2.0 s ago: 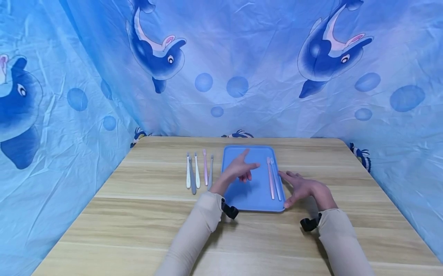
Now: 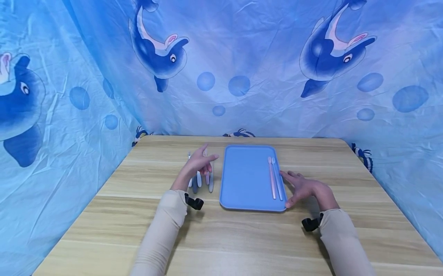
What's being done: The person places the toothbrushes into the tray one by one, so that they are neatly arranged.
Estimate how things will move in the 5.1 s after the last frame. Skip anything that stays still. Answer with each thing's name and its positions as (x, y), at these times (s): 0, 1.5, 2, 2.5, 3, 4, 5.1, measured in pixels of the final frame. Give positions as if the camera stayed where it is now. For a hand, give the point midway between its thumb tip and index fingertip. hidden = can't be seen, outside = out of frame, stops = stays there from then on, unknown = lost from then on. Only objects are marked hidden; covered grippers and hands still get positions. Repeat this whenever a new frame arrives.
white toothbrush: (190, 172) (190, 172) (190, 172) (190, 172) (189, 171) (180, 171) (181, 168)
left hand: (209, 149) (189, 156) (187, 160) (183, 165) (182, 166) (178, 167) (178, 165)

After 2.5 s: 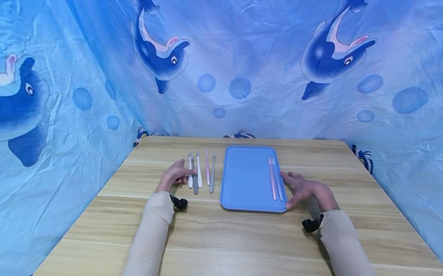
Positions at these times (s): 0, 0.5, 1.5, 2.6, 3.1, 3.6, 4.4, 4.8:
white toothbrush: (190, 172) (190, 172) (182, 173) (183, 169) (185, 166) (189, 162) (201, 160) (207, 161)
left hand: (184, 166) (183, 167) (179, 168) (180, 166) (182, 161) (186, 158) (200, 155) (205, 155)

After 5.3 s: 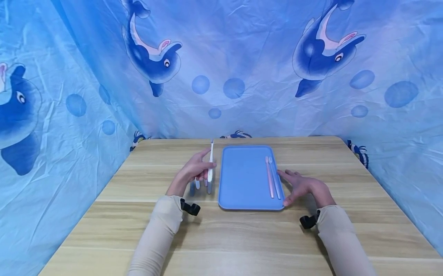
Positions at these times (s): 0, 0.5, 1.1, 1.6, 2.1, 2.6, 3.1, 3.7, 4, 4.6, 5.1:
white toothbrush: (210, 163) (218, 163) (229, 162) (236, 161) (242, 162) (247, 164) (253, 167) (259, 172) (263, 174) (265, 176) (265, 178)
left hand: (210, 157) (217, 158) (229, 156) (236, 156) (242, 157) (247, 159) (253, 162) (258, 167) (262, 169) (263, 172) (264, 173)

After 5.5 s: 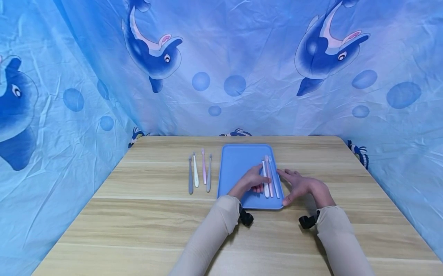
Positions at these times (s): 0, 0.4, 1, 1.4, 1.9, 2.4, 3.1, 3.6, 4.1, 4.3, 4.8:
left hand: (264, 173) (263, 173) (263, 160) (258, 155) (246, 151) (229, 148) (209, 148) (200, 149) (191, 153) (189, 156) (186, 164)

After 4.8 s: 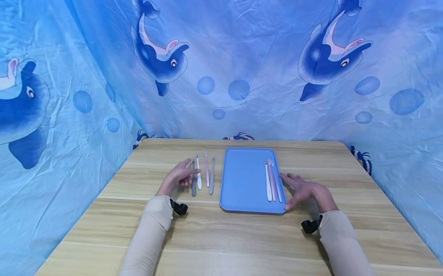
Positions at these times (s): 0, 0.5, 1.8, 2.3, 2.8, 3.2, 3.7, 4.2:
gray toothbrush: (194, 178) (194, 178) (189, 177) (190, 176) (189, 170) (190, 166) (192, 162) (195, 158)
left hand: (190, 166) (190, 173) (186, 173) (185, 171) (185, 165) (187, 161) (189, 156) (191, 153)

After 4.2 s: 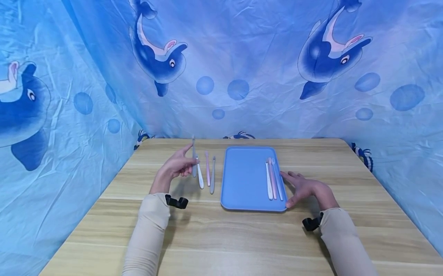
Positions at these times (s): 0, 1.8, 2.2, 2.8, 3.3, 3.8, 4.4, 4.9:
gray toothbrush: (194, 157) (216, 157) (219, 158) (219, 158) (223, 159) (228, 159) (237, 160) (245, 162)
left hand: (191, 152) (214, 152) (218, 153) (218, 153) (222, 153) (227, 153) (236, 155) (244, 156)

